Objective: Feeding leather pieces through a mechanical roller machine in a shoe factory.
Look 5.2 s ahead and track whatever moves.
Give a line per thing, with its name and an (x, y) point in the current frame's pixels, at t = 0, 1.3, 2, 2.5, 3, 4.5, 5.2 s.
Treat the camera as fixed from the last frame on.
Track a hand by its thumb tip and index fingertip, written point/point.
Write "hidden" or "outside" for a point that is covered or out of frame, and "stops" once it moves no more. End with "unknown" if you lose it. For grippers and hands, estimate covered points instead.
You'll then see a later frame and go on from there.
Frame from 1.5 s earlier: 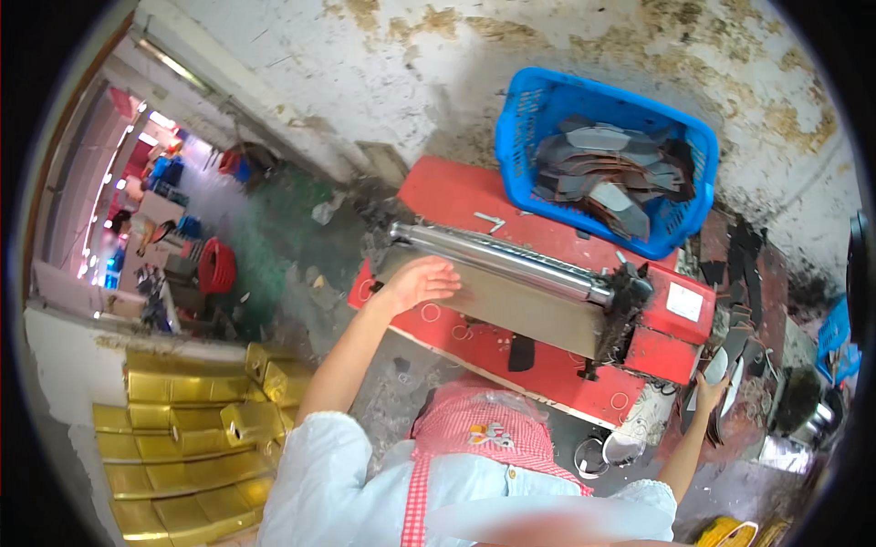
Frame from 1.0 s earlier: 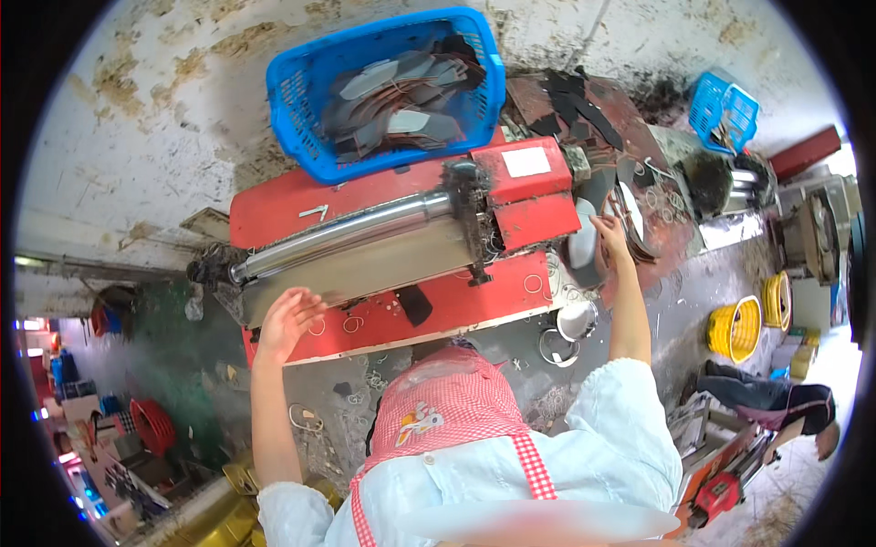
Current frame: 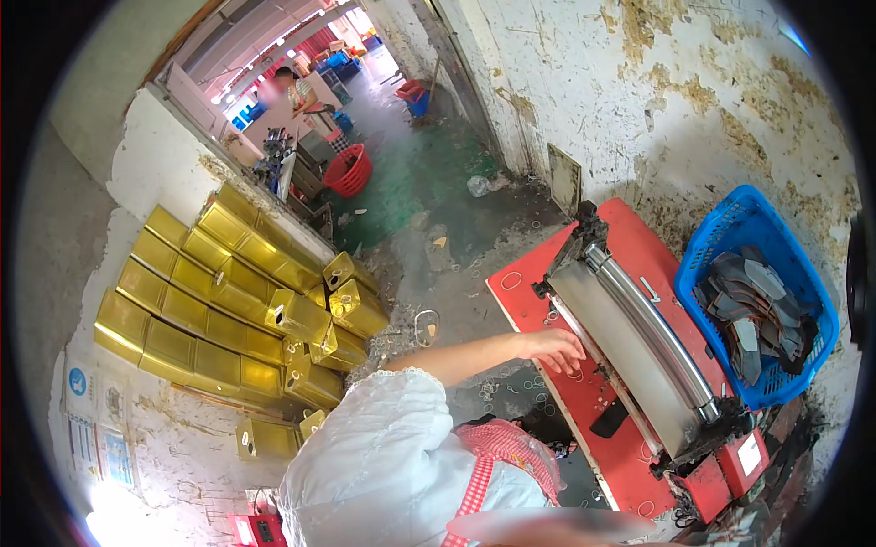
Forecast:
stack of brown and grey leather pieces: hidden (460, 420) (458, 429) (474, 452) (496, 448) (571, 392) (595, 390)
thin rubber band: hidden (490, 423) (516, 430) (552, 492) hidden hidden hidden
left hand: (579, 356)/(581, 360) (475, 427)/(491, 420) (471, 442)/(510, 402) (451, 451)/(510, 445) (475, 449)/(525, 450) (543, 371)/(564, 352) (670, 333)/(674, 336)
right hand: (609, 277)/(614, 273) (522, 460)/(515, 471) (528, 453)/(519, 456) (611, 475)/(621, 455) (597, 438)/(598, 438) (580, 423)/(596, 410) (577, 423)/(596, 406)

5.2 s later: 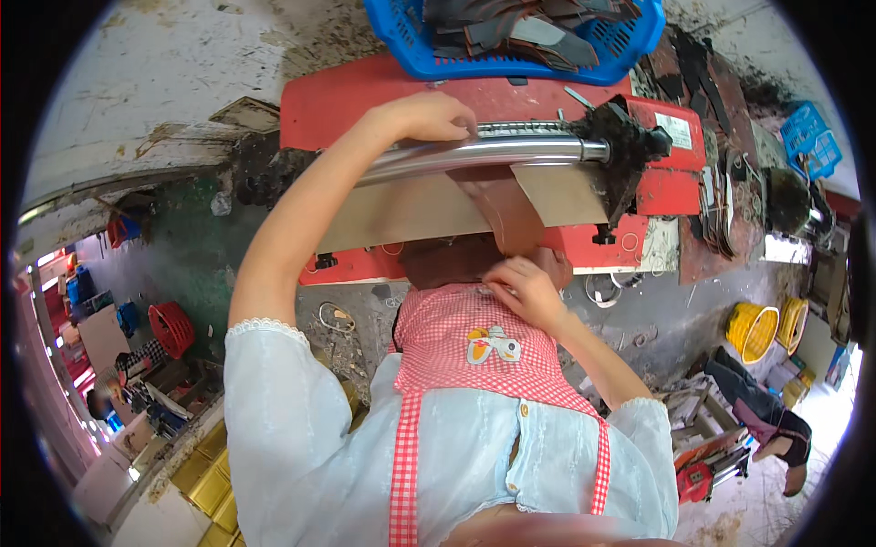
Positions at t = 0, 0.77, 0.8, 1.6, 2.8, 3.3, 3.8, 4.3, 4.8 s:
stack of brown and grey leather pieces: (468, 263) (468, 263) (468, 263) (468, 263) (468, 263) (464, 259) (462, 242) stops
brown and grey leather piece: (501, 202) (464, 96) (466, 96) (446, 95) hidden hidden hidden hidden hidden
brown and grey leather piece: hidden (456, 250) (460, 238) (446, 59) hidden hidden hidden hidden hidden
brown and grey leather piece: hidden hidden hidden (439, 255) (444, 83) (444, 83) hidden hidden hidden
brown and grey leather piece: hidden hidden hidden hidden (482, 189) (475, 55) (458, 93) (441, 85) (441, 85)
brown and grey leather piece: hidden hidden hidden hidden hidden hidden (459, 261) (515, 199) (463, 57)
left hand: (461, 139)/(468, 130) (443, 105)/(448, 97) (448, 103)/(453, 98) (430, 74)/(441, 66) (468, 125)/(471, 118) (450, 54)/(450, 47) (445, 114)/(445, 112) (489, 140)/(497, 133) (427, 62)/(444, 55)
right hand: (493, 301)/(487, 272) (497, 261)/(498, 240) (502, 249)/(504, 226) (492, 273)/(490, 257) (498, 293)/(499, 259) (493, 271)/(490, 257) (491, 256)/(489, 233) (493, 299)/(489, 280) (494, 277)/(496, 262)

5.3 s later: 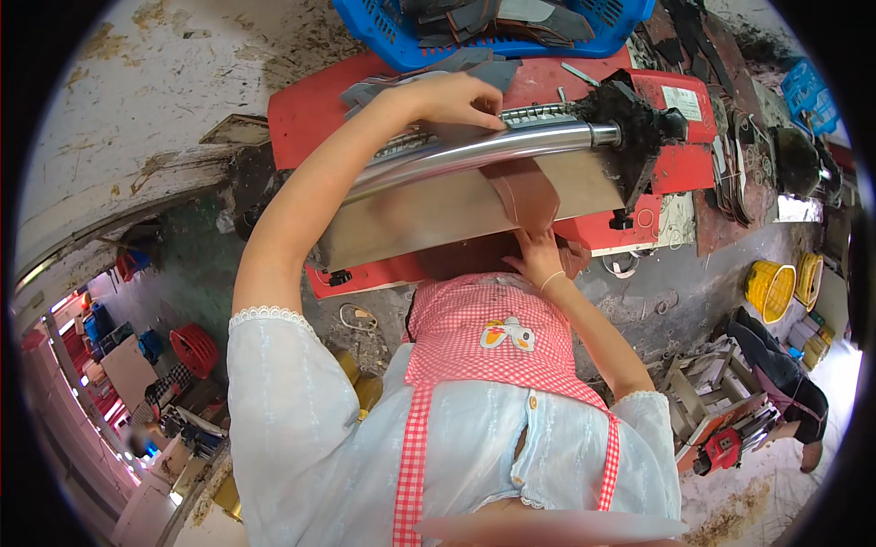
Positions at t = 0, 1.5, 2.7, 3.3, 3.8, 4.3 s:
brown and grey leather piece: hidden hidden (507, 139) (431, 76) (424, 85) hidden
brown and grey leather piece: hidden hidden hidden (497, 199) (479, 73) (431, 78)
left hand: (498, 128)/(488, 118) (435, 108)/(443, 100) (469, 109)/(478, 98) (451, 103)/(457, 94) (438, 52)/(435, 43) (402, 104)/(408, 90)
right hand: (515, 252)/(513, 230) (524, 239)/(533, 206) (516, 253)/(516, 238) (526, 261)/(528, 232) (518, 262)/(514, 245) (510, 279)/(508, 265)

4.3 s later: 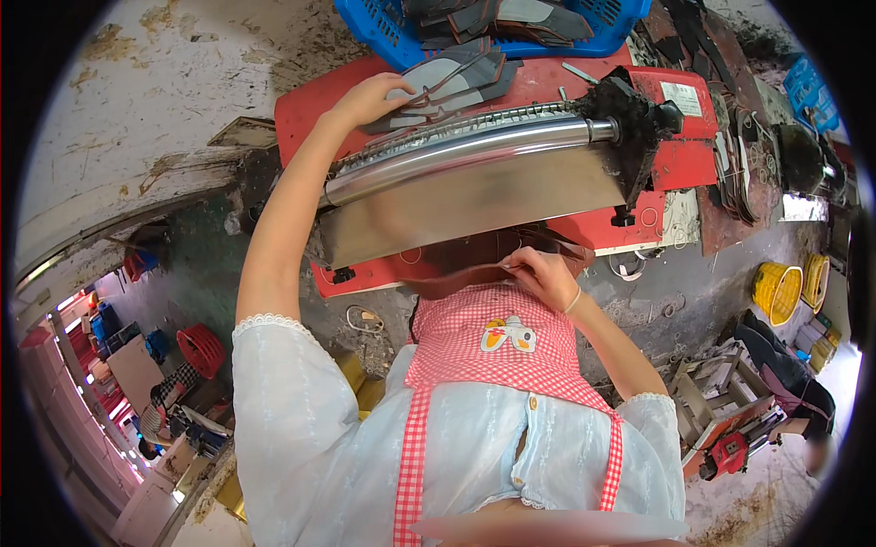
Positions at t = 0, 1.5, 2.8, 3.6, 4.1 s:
brown and grey leather piece: (468, 278) (431, 76) hidden hidden hidden
brown and grey leather piece: hidden hidden hidden (520, 170) (471, 54)
left hand: (407, 103)/(413, 90) (473, 123)/(478, 120) (463, 93)/(467, 79) (496, 135)/(499, 115) (441, 68)/(455, 56)
right hand: (513, 277)/(511, 262) (534, 257)/(536, 240) (526, 251)/(521, 231) (531, 256)/(534, 231) (542, 246)/(537, 228)

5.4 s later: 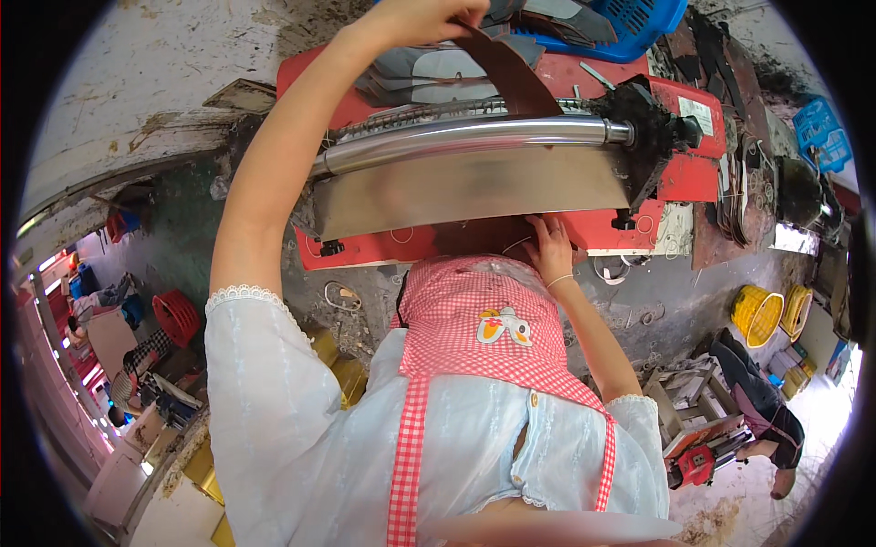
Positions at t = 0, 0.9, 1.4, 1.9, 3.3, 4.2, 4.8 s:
brown and grey leather piece: (504, 68) (464, 67) (469, 71) hidden hidden hidden hidden
brown and grey leather piece: hidden hidden (473, 269) (520, 156) (453, 76) hidden hidden
brown and grey leather piece: hidden hidden hidden hidden (451, 26) (447, 62) hidden
brown and grey leather piece: hidden hidden hidden hidden (468, 251) (510, 48) hidden
brown and grey leather piece: hidden hidden hidden hidden hidden (478, 265) (528, 143)
left hand: (465, 33)/(460, 18) (433, 81)/(443, 76) (445, 82)/(456, 77) (481, 94)/(482, 78) (401, 35)/(421, 22) (442, 21)/(448, 6) (498, 94)/(500, 79)
right hand: (527, 243)/(530, 223) (527, 243)/(532, 221) (515, 267)/(511, 245) (532, 237)/(540, 214) (531, 257)/(529, 249) (523, 266)/(521, 252) (543, 243)/(551, 230)

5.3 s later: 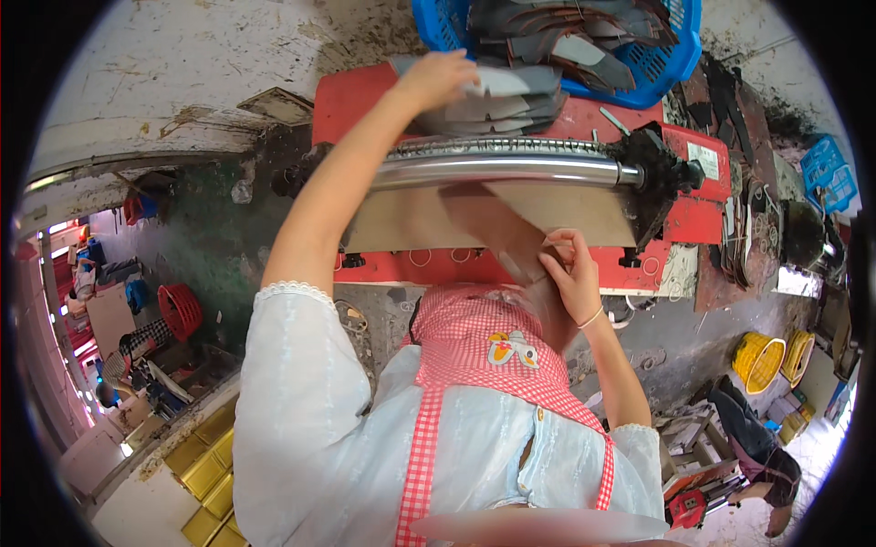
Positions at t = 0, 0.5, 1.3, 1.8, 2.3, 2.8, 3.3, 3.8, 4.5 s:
stack of brown and grey leather pieces: (513, 263) (513, 263) (485, 116) (489, 117) (481, 139) (502, 107) (550, 72) (539, 58) (532, 66)
brown and grey leather piece: (506, 239) (518, 129) hidden hidden hidden hidden hidden hidden hidden
left hand: (468, 83)/(475, 78) (473, 83)/(475, 74) (417, 102)/(408, 94) (427, 102)/(420, 94) (415, 120)/(424, 112) (486, 53)/(480, 52) (533, 54)/(524, 50) (527, 41)/(520, 39) (524, 23)/(541, 33)
right hand: (542, 262)/(547, 248) (521, 128)/(520, 78) (469, 130)/(445, 85) (463, 136)/(451, 126) (452, 135)/(432, 108) (473, 110)/(459, 81) (502, 47)/(517, 31) (504, 39)/(516, 24) (531, 43)/(536, 7)

